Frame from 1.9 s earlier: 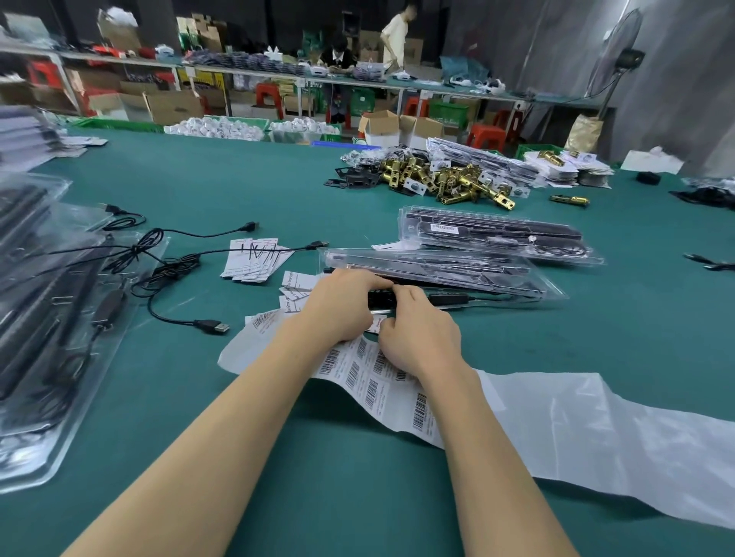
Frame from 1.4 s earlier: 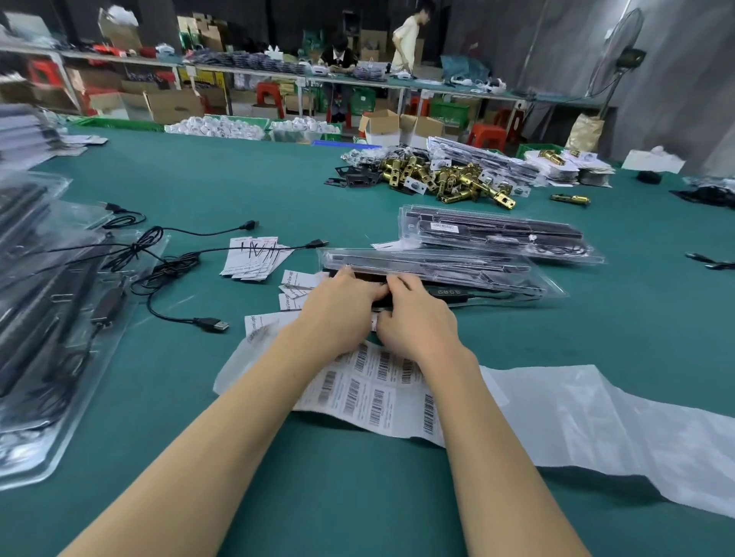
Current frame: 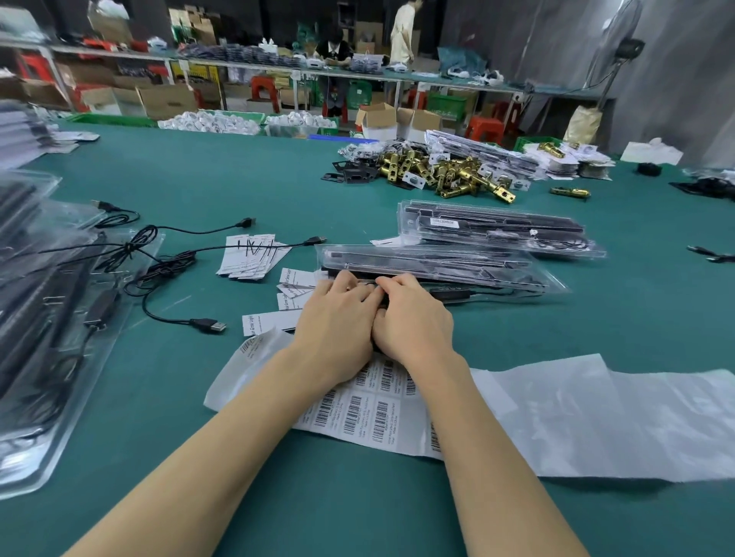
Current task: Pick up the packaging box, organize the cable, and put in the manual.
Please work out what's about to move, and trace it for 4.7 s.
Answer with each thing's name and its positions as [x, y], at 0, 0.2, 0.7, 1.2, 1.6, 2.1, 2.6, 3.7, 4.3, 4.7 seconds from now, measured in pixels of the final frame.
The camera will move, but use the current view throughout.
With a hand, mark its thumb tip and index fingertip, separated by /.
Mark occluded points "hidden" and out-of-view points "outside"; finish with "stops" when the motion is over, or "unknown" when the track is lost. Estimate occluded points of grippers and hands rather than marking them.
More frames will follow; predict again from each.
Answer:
coiled black cable: [381, 297] [379, 298] [373, 299] [367, 300] [365, 297] stops
small white folded manual: hidden hidden hidden hidden hidden [304, 282] [280, 275] [314, 278] [314, 273] [352, 272]
left hand: [375, 322]/[382, 285] [379, 325]/[385, 290] [375, 329]/[384, 283] [355, 299]/[384, 282] [284, 264]/[286, 266] [292, 287]/[291, 270] [245, 263]/[264, 255] [291, 272]/[294, 259] [292, 280]/[296, 263] [326, 279]/[320, 267]
right hand: [384, 299]/[375, 281] [385, 300]/[375, 283] [382, 307]/[380, 274] [378, 307]/[377, 276] [376, 305]/[377, 277] [409, 328]/[403, 317] [372, 306]/[377, 277] stops

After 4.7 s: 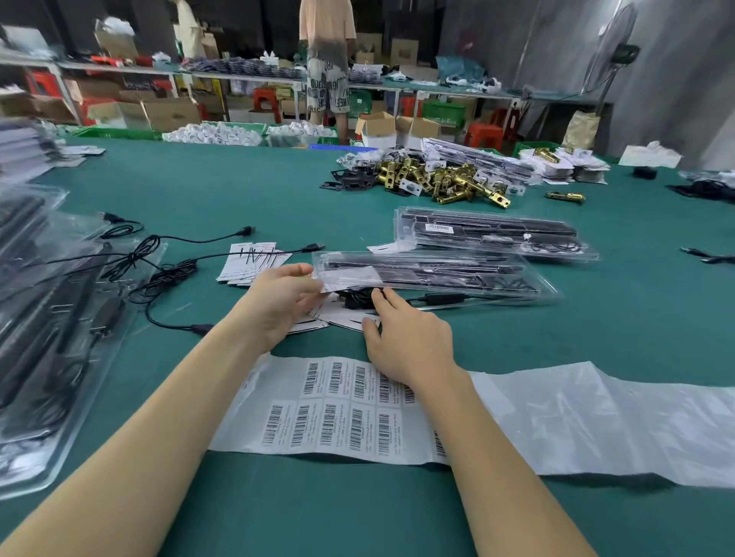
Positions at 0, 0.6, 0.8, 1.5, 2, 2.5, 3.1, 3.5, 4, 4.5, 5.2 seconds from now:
small white folded manual: [348, 278] [362, 285] [371, 285] [382, 288] [381, 292] [380, 293] [376, 291] [371, 293] [359, 291] [359, 293] [366, 291]
left hand: [323, 285]/[316, 273] [333, 264]/[341, 271] [353, 286]/[359, 281] [366, 297]/[374, 289] [380, 303]/[370, 299] [378, 310]/[377, 297] [369, 308]/[376, 293] [370, 309]/[371, 302] [363, 313]/[378, 292] [344, 313]/[357, 316] [346, 313]/[352, 311]
right hand: [369, 310]/[375, 281] [369, 312]/[376, 284] [368, 313]/[374, 294] [368, 312]/[375, 300] [393, 317]/[393, 316] [397, 323]/[399, 298] [403, 316]/[395, 289] [406, 273]/[399, 250] [379, 296]/[362, 284] [382, 296]/[366, 281] [379, 300]/[371, 276]

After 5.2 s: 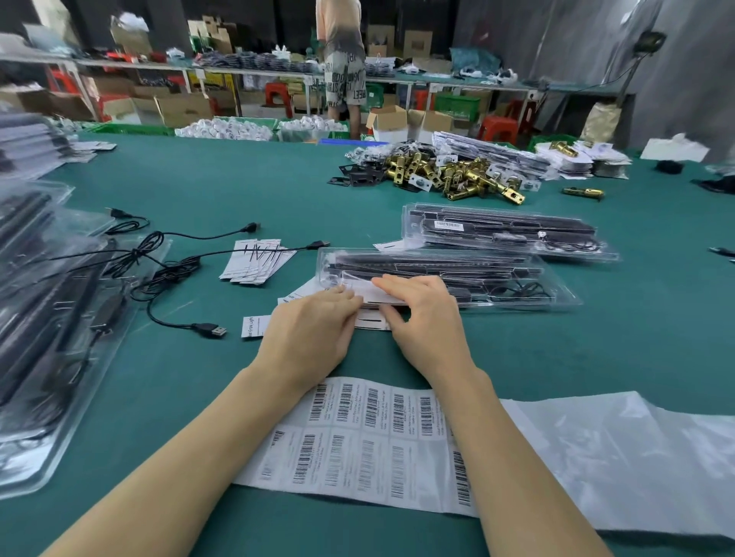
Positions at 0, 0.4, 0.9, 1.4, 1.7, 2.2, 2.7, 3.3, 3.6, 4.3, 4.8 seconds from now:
clear plastic blister package with black lamp: [447, 280] [450, 281] [450, 282] [459, 291] [460, 290] [458, 289] [460, 293] stops
left hand: [349, 314]/[355, 312] [345, 310]/[352, 307] [334, 300]/[328, 310] [349, 303]/[332, 278] [353, 296]/[339, 277] [333, 296]/[319, 283] [318, 291]/[326, 273] [353, 310]/[343, 283] [354, 312]/[346, 286] [320, 286]/[316, 300] [328, 290]/[321, 290]
right hand: [384, 300]/[376, 275] [382, 293]/[377, 274] [381, 291]/[374, 278] [381, 293]/[373, 289] [381, 303]/[372, 294] [378, 298]/[379, 281] [363, 284]/[367, 272] [364, 285]/[364, 278] [363, 286]/[365, 281] [362, 290]/[363, 279] [361, 293]/[361, 284]

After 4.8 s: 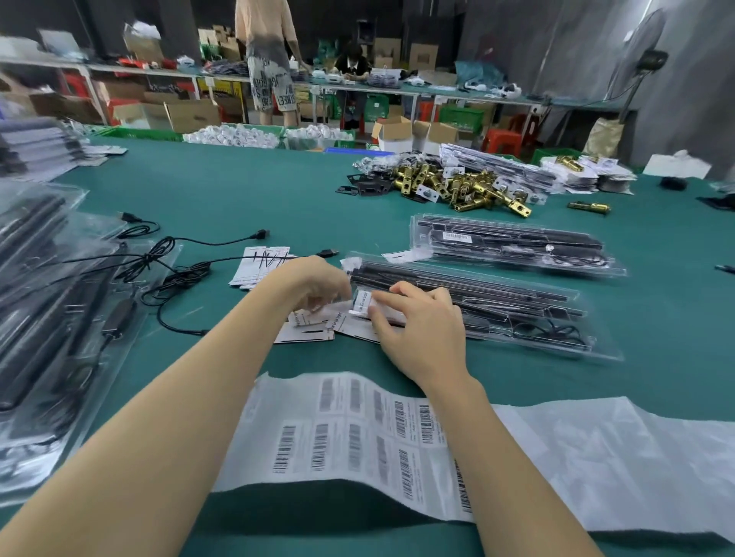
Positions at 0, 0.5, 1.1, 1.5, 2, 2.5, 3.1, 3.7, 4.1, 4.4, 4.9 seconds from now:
clear plastic blister package with black lamp: [473, 306] [468, 280] [456, 285] [421, 277] [425, 247] [452, 239] [451, 256] [410, 246] [416, 231] [411, 245] [381, 236]
small white folded manual: [372, 306] [388, 314] [387, 296] [356, 277] [353, 273] [364, 289] [381, 295] [353, 285] [354, 277] [347, 274] [311, 256]
left hand: [338, 300]/[331, 300] [338, 299]/[330, 289] [331, 287]/[328, 277] [315, 268]/[311, 265] [312, 269]/[310, 261] [307, 299]/[318, 286] [330, 298]/[326, 283] [327, 285]/[311, 241] [323, 277]/[314, 237] [319, 268]/[315, 245] [276, 237]/[283, 246]
right hand: [372, 304]/[371, 294] [474, 288]/[458, 284] [466, 288]/[448, 289] [427, 291]/[413, 323] [421, 272]/[417, 276] [428, 274]/[438, 273] [446, 281]/[452, 280] [423, 274]/[418, 277] [421, 270]/[426, 268] [422, 270]/[422, 273] [469, 266]/[462, 266]

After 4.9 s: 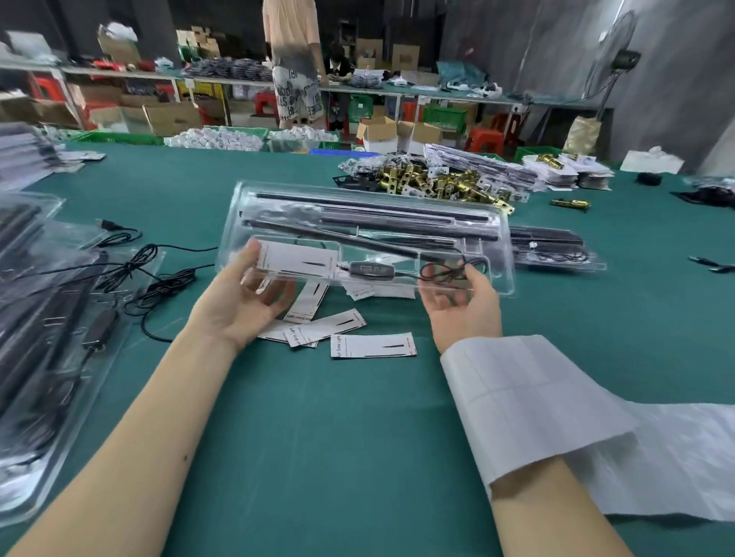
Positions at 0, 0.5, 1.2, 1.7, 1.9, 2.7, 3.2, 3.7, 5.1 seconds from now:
clear plastic blister package with black lamp: [367, 238] [354, 243] [360, 241] [346, 265] [345, 266] [377, 249] [398, 248] [390, 257] [333, 244]
small white folded manual: [297, 260] [276, 263] [282, 243] [266, 250] [269, 257] [302, 265] [320, 274] [315, 288] [292, 240]
left hand: [261, 241]/[269, 251] [237, 255]/[237, 248] [313, 265]/[299, 252] [302, 245]/[280, 252] [310, 254]/[297, 256] [357, 293]/[361, 291] [351, 267]/[351, 267] [327, 263]/[320, 269] [285, 217]/[296, 241]
right hand: [455, 265]/[448, 265] [468, 286]/[467, 274] [472, 284]/[473, 287] [467, 276]/[463, 287] [455, 257]/[447, 283] [377, 286]/[375, 282] [383, 275]/[391, 274] [373, 283]/[381, 280] [353, 252]/[348, 234]

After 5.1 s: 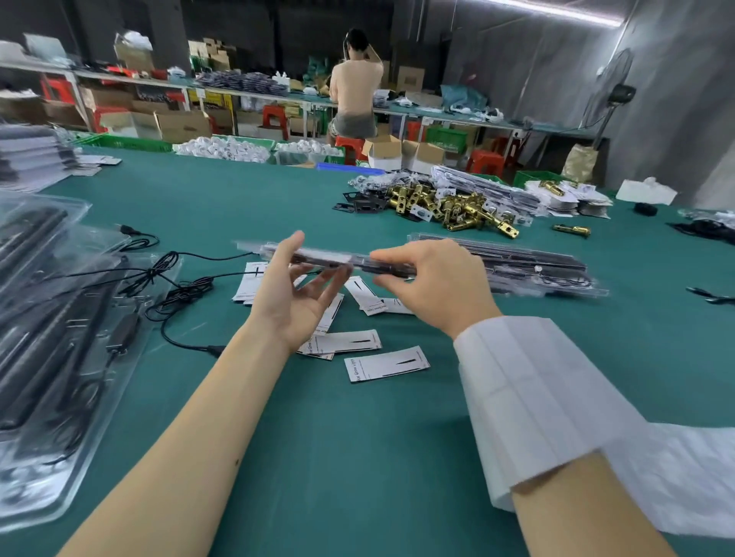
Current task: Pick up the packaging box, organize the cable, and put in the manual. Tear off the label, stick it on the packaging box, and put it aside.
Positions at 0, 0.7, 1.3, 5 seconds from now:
clear plastic blister package with black lamp: [354, 261] [405, 273] [390, 294] [392, 307]
long white barcode label strip: [586, 442] [586, 442] [586, 442] [456, 382]
left hand: [310, 233]/[318, 255] [357, 298]/[363, 289] [303, 267]/[309, 273] unknown
right hand: [374, 269]/[369, 251] [449, 262]/[441, 259] [426, 315]/[422, 314] [418, 341]/[416, 339]

